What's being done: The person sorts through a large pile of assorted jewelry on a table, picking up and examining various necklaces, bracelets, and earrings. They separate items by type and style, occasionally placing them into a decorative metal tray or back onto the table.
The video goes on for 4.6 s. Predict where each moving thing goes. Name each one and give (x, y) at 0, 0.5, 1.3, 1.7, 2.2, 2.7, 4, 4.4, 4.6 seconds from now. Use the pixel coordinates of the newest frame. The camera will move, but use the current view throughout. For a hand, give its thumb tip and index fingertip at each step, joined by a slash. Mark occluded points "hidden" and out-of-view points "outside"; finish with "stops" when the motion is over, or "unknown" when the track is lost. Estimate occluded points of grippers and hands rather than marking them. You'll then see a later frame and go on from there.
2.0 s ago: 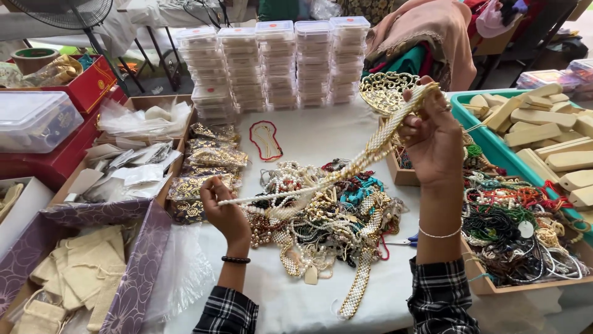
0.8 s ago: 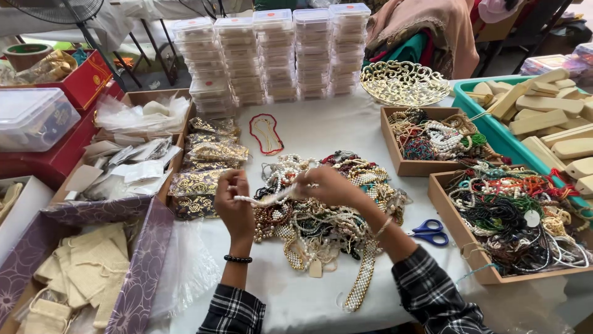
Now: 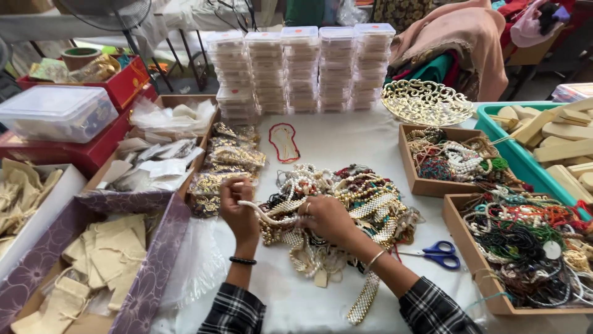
white pearl and gold woven necklace: (278, 215) (332, 193) (332, 190) (326, 191) (330, 192) (313, 209) (323, 225) (271, 200) (260, 198)
left hand: (247, 182)/(244, 181) (248, 181)/(244, 182) (253, 196)/(256, 194) (250, 198)/(243, 184) (247, 190)/(252, 193) (252, 185)/(289, 176) (291, 205)/(328, 238) (222, 191)/(251, 181) (210, 191)/(240, 169)
right hand: (297, 226)/(302, 213) (421, 176)/(413, 181) (472, 155)/(468, 144) (460, 154)/(456, 154) (472, 156)/(465, 154) (410, 212)/(380, 205) (367, 183)/(354, 181) (336, 212)/(332, 205) (333, 214)/(328, 208)

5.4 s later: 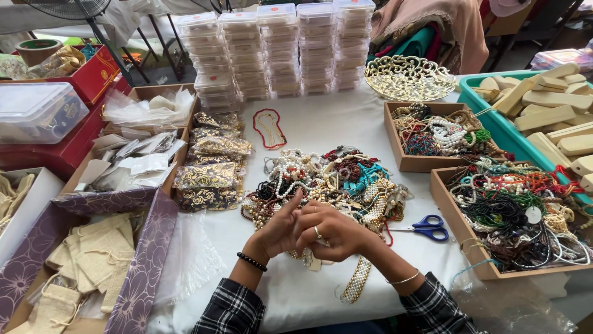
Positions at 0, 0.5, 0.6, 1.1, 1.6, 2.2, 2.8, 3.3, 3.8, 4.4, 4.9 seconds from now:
white pearl and gold woven necklace: (304, 243) (297, 219) (295, 226) (298, 213) (282, 192) (304, 205) (312, 210) (309, 208) (305, 200) (300, 115) (296, 107)
left hand: (297, 192)/(322, 219) (256, 183)/(316, 207) (249, 185)/(316, 211) (248, 182)/(315, 209) (229, 178)/(282, 171) (307, 214)/(316, 207) (311, 227)/(318, 208) (313, 225)/(316, 215) (307, 213)/(295, 187) (265, 190)/(260, 179) (277, 191)/(280, 181)
right hand: (319, 245)/(307, 245) (314, 224)/(296, 177) (316, 228)/(289, 186) (321, 192)/(310, 187) (321, 195)/(321, 186) (323, 209)/(318, 200) (324, 218)/(307, 176) (318, 220)/(302, 198) (314, 206)/(300, 183) (296, 112)/(290, 101) (307, 113)/(297, 105)

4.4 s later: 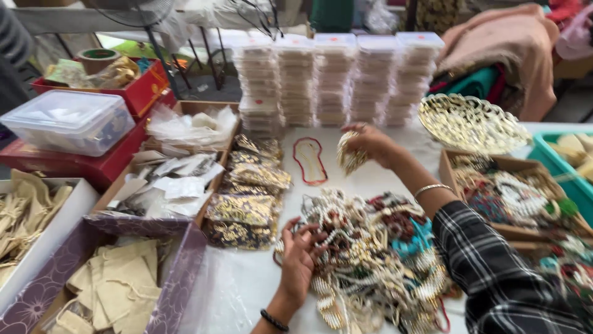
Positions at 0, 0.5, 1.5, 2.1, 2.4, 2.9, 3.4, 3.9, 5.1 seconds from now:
white pearl and gold woven necklace: (351, 152) (341, 137) stops
white pearl and gold woven necklace: hidden hidden (415, 230) (319, 212) (337, 190) (354, 225) (350, 264) (316, 244) (333, 256)
left hand: (306, 235)/(300, 218) (318, 236)/(320, 222) (308, 229)/(326, 222) (294, 228)/(321, 219) (306, 232)/(321, 224) (280, 220)/(306, 206) (306, 227)/(345, 235) (266, 222)/(301, 204) (333, 267)/(337, 238)
right hand: (345, 147)/(338, 132) (351, 143)/(341, 133) (408, 219)/(404, 203) (322, 158)/(320, 153) (382, 129)/(375, 143) (415, 184)/(415, 190) (347, 233)/(346, 222) (344, 242)/(346, 230) (339, 266)/(322, 231)

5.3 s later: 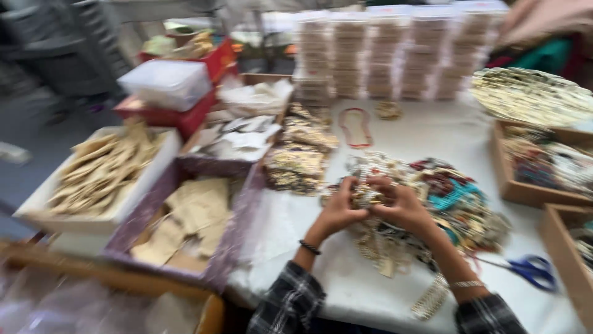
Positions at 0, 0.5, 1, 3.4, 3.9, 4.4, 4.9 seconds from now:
white pearl and gold woven necklace: (367, 195) (374, 205) (375, 211) (426, 86) (417, 104) (406, 108) (406, 108)
pearl and gold woven bracelet: (430, 297) (430, 297) (430, 297) (430, 297) (430, 297) (430, 297) (436, 273)
left hand: (367, 212)/(361, 184) (309, 138)/(300, 98) (234, 219)/(209, 196) unknown
right hand: (373, 210)/(367, 183) (374, 211)/(377, 194) (378, 215)/(380, 198) (429, 75)/(433, 70) (419, 97)/(422, 88) (415, 227)/(405, 216) (411, 270)/(421, 263)

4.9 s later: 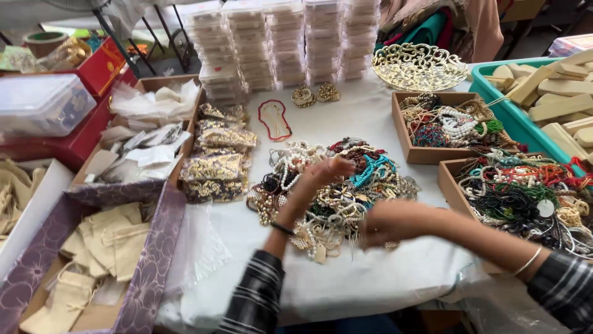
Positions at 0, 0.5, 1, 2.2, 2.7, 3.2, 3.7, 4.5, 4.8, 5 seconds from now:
pearl and gold woven bracelet: (387, 243) (331, 143) (311, 172) (313, 177) (315, 177) (316, 175) (314, 174) (314, 172) (316, 174) (312, 170)
left hand: (333, 162)/(348, 164) (298, 163)/(325, 153) (297, 162)/(308, 151) (301, 161)/(312, 151) (306, 162)/(316, 151) (304, 164)/(317, 154) (304, 164)/(311, 153) (306, 169)/(318, 166) (310, 174)/(321, 170) (312, 175)/(320, 164)
right hand: (365, 246)/(373, 236) (330, 143)/(329, 146) (323, 184)/(323, 173) (319, 196)/(315, 182) (320, 189)/(320, 181) (322, 187)/(324, 181) (321, 181)/(320, 176) (320, 186)/(316, 176) (324, 179)/(324, 173) (325, 178)/(323, 171)

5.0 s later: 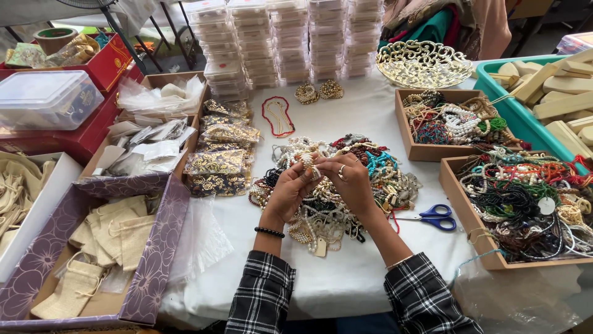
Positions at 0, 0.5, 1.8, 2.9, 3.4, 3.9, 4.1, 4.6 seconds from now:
pearl and gold woven bracelet: (309, 163) (308, 165) (317, 177) (352, 84) (359, 70) (347, 69) stops
pearl and gold woven bracelet: (299, 232) (299, 232) (299, 232) hidden hidden hidden (278, 169) (270, 131)
left hand: (310, 168)/(318, 158) (303, 166)/(315, 156) (310, 176)/(323, 179) (291, 199)/(293, 197) unknown
right hand: (322, 171)/(319, 164) (317, 180)/(315, 163) (326, 178)/(318, 165) (369, 88)/(368, 84) (372, 80)/(370, 79) (362, 93)/(355, 85) (361, 98)/(354, 91) (299, 159)/(293, 160)

